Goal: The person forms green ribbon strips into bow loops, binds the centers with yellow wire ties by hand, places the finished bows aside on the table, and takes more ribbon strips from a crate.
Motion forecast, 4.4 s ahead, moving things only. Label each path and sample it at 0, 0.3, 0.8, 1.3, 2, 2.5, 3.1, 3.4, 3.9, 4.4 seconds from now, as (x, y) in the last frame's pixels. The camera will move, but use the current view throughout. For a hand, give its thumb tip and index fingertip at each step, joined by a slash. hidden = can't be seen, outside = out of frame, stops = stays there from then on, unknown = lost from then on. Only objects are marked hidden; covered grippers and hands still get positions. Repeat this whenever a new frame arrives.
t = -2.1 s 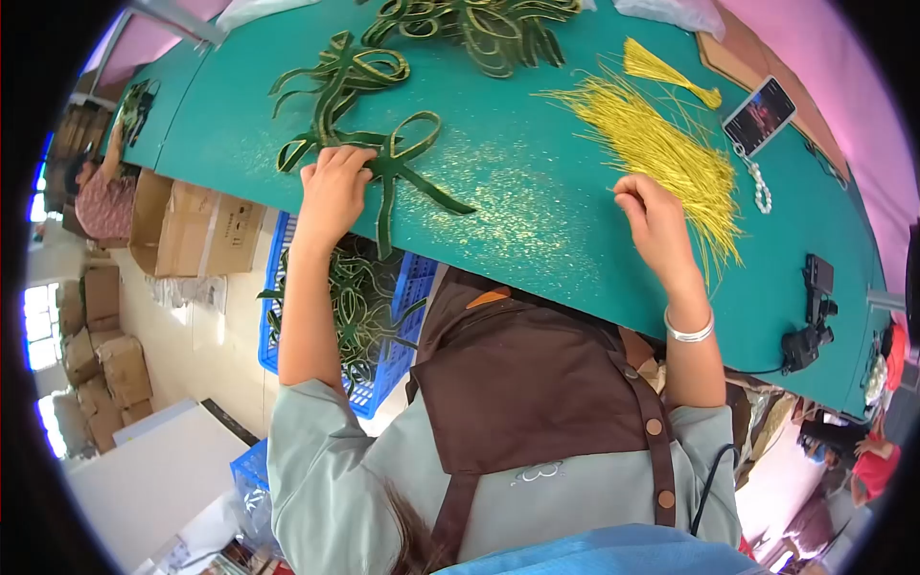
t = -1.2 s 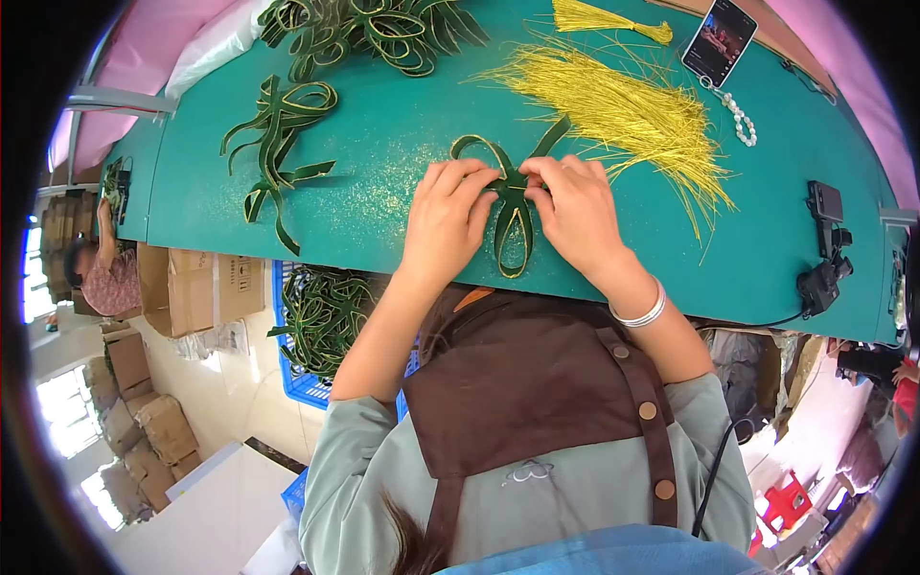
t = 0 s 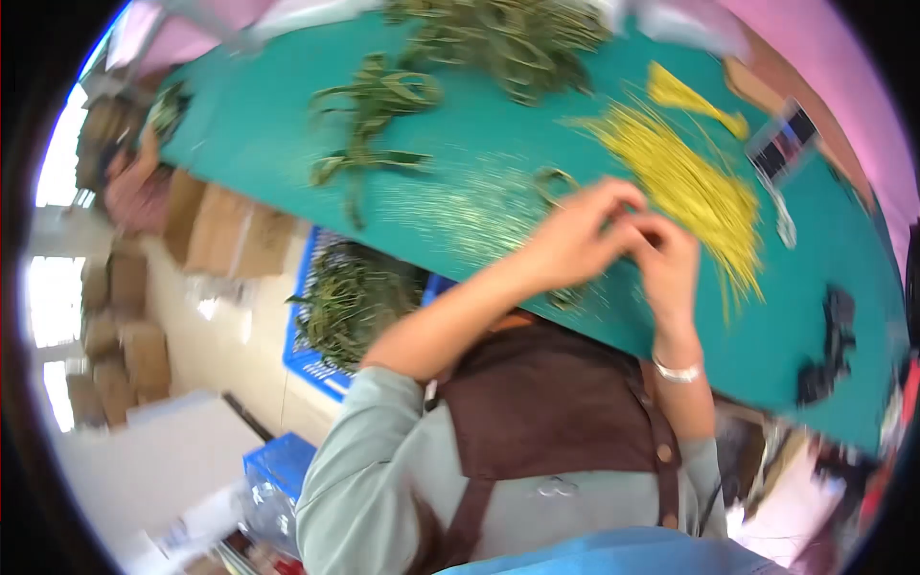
thin yellow wire tie: (630, 216) (614, 219) (613, 224) (619, 230) (624, 234) (620, 233) (619, 235) (619, 238) (553, 262) (575, 241)
left hand: (634, 235)/(637, 204) (614, 247)/(612, 218) (609, 235)/(608, 222) (610, 236)/(611, 226) (608, 239)/(608, 235) (608, 239)/(609, 232) (604, 239)/(608, 232) (596, 225)/(599, 223) (555, 254)/(544, 251) (566, 232)/(560, 216)
right hand: (621, 230)/(619, 226) (617, 227)/(612, 218) (618, 226)/(616, 219) (626, 226)/(624, 212) (638, 242)/(642, 224) (624, 236)/(628, 234) (627, 239)/(635, 235) (632, 249)/(637, 245) (561, 281)/(564, 279) (583, 248)/(586, 243)

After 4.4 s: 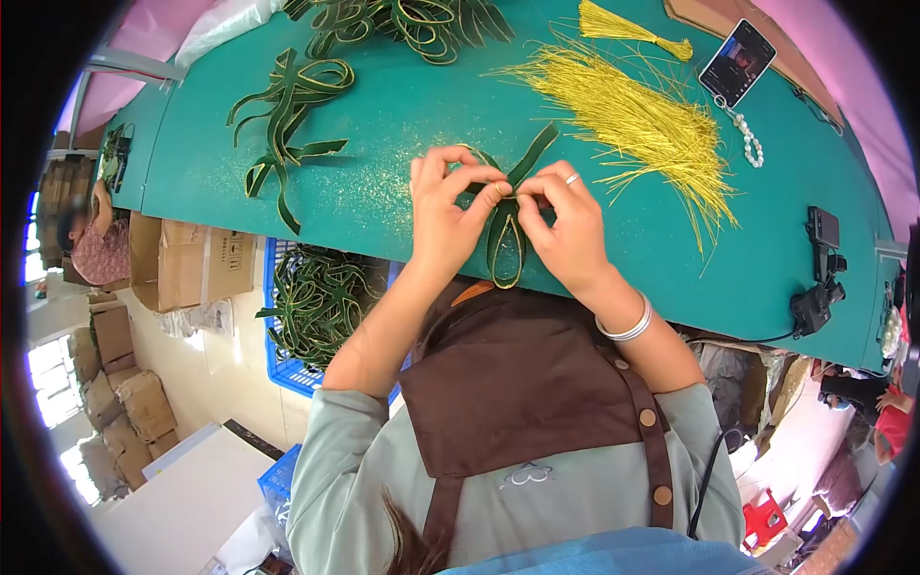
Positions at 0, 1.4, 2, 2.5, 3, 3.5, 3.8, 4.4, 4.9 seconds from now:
green ribbon bow with gold edges: (506, 196) (513, 211) (522, 214) (522, 217) (518, 210) (215, 329) hidden hidden hidden
green ribbon bow with gold edges: (279, 157) (279, 157) (279, 157) (279, 157) (279, 157) (279, 157) (279, 157) (316, 180) (331, 156)
thin yellow wire tie: (512, 196) (512, 208) (528, 209) (554, 200) (539, 212) hidden hidden hidden hidden
thin yellow wire tie: hidden hidden hidden hidden hidden (553, 118) (544, 117) (597, 140) (644, 164)
left hand: (500, 187)/(490, 171) (510, 218)/(503, 211) (509, 229)/(508, 216) (542, 209)/(539, 204) (533, 213)/(530, 212) (202, 330)/(205, 332) (244, 279)/(229, 280) (302, 205)/(290, 181) (355, 172)/(318, 147)
right hand: (523, 201)/(524, 195) (528, 208)/(525, 205) (548, 207)/(546, 204) (568, 203)/(568, 198) (554, 212)/(551, 199) (572, 111)/(572, 107) (557, 116)/(562, 113) (637, 163)/(632, 160) (650, 171)/(646, 167)

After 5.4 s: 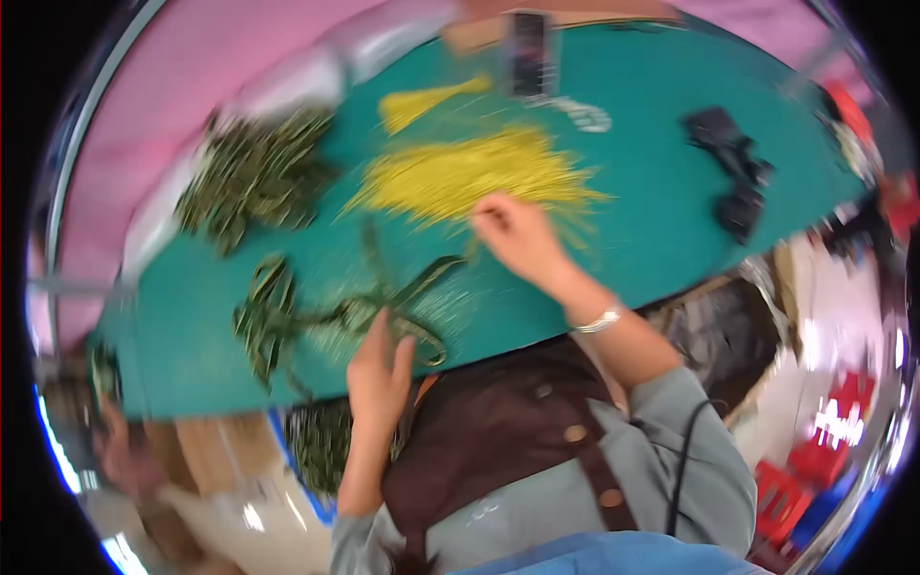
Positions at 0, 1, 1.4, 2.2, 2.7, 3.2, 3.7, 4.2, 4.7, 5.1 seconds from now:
green ribbon bow with gold edges: (385, 305) (377, 320) (376, 322) (369, 323) (371, 324) (378, 318) stops
thin yellow wire tie: (473, 230) (376, 325) (374, 327) (377, 307) (370, 317) (377, 321) (384, 306) (393, 296) stops
left hand: (403, 340)/(380, 311) (368, 340)/(357, 325) (372, 339)/(361, 325) (363, 309)/(358, 301) (325, 305)/(324, 293) (338, 326)/(342, 316) (365, 302)/(346, 283) (391, 301)/(388, 300) (396, 307)/(394, 304) (399, 303)/(394, 297)
right hand: (473, 222)/(476, 220) (388, 317)/(386, 315) (385, 320)/(384, 318) (381, 309)/(375, 300) (393, 296)/(391, 291) (388, 304)/(387, 300) (389, 298)/(381, 285) (392, 294)/(384, 281) (398, 295)/(395, 292) (398, 292)/(391, 288)

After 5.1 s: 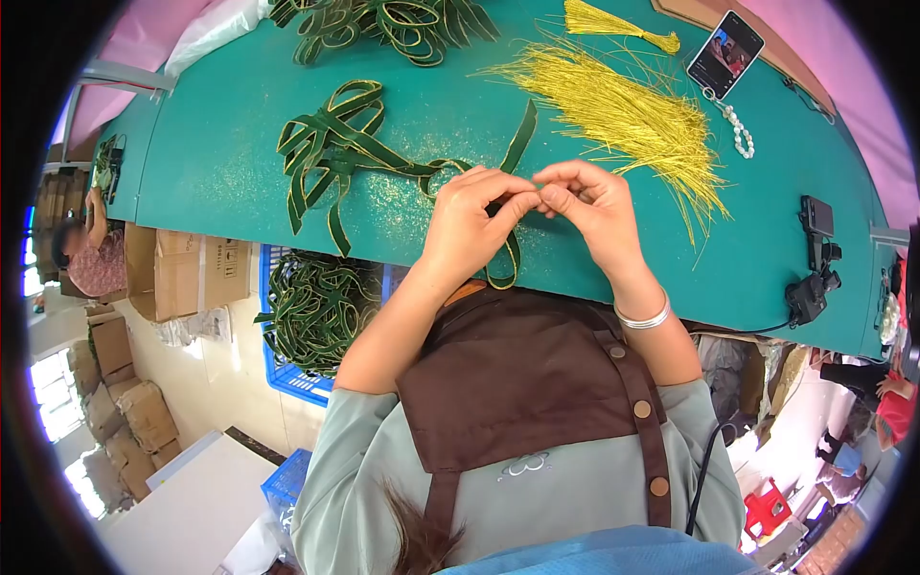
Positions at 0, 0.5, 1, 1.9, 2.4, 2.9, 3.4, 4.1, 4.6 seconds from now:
thin yellow wire tie: (539, 190) (542, 191) (496, 231) (493, 207) (485, 214) (488, 209) (492, 215) (528, 198) (518, 204)
left hand: (534, 199)/(530, 191) (530, 198)/(523, 190) (482, 231)/(486, 241) (488, 216)/(481, 205) (479, 218)/(478, 211) (478, 221)/(477, 209) (483, 225)/(481, 211) (510, 204)/(507, 197) (508, 208)/(506, 198)
right hand: (543, 188)/(535, 179) (557, 193)/(554, 179) (516, 240)/(513, 236) (500, 209)/(500, 207) (496, 214)/(495, 210) (500, 209)/(499, 205) (503, 213)/(503, 210) (540, 202)/(542, 195) (532, 211)/(530, 194)

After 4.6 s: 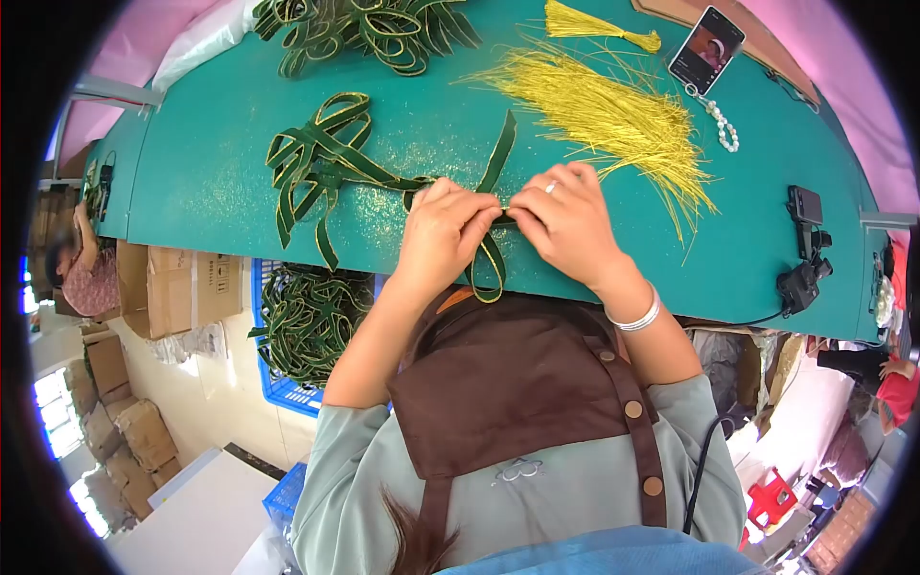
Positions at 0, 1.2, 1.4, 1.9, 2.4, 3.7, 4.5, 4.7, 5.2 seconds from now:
green ribbon bow with gold edges: (484, 213) (169, 191) (198, 296) (284, 295) hidden hidden hidden hidden hidden
green ribbon bow with gold edges: (310, 134) (310, 134) (310, 134) (310, 134) (382, 152) (486, 198) stops
thin yellow wire tie: hidden (543, 122) (571, 158) (552, 200) (528, 208) (488, 198) (479, 195) (482, 198) (489, 195)
left hand: (494, 213)/(492, 204) (145, 204)/(148, 202) (182, 298)/(184, 296) (287, 271)/(285, 269) (350, 165)/(351, 142) (454, 208)/(456, 187) (473, 209)/(474, 193) (474, 210)/(478, 196) (465, 204)/(468, 186)
right hand: (519, 215)/(515, 199) (564, 115)/(561, 109) (576, 144)/(568, 140) (554, 187)/(548, 181) (533, 199)/(530, 190) (509, 206)/(509, 195) (488, 203)/(484, 189) (492, 204)/(492, 194) (511, 196)/(512, 193)

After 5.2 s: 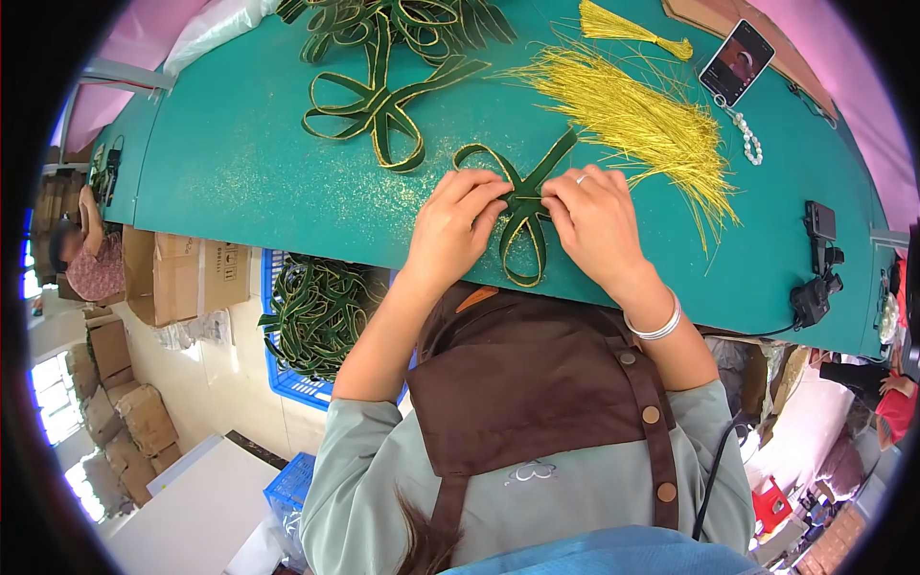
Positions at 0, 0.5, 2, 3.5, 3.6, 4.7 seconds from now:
thin yellow wire tie: (526, 197) (513, 197) (526, 197) (569, 188) stops
left hand: (500, 205)/(506, 187) (502, 204)/(506, 192) (464, 193)/(469, 181) (567, 197)/(562, 186) (563, 195)/(558, 186) (550, 198)/(546, 191)
right hand: (549, 199)/(551, 196) (521, 199)/(525, 197) (579, 197)/(578, 195) (572, 182)/(570, 177) (580, 178)/(577, 172) (601, 196)/(597, 183)

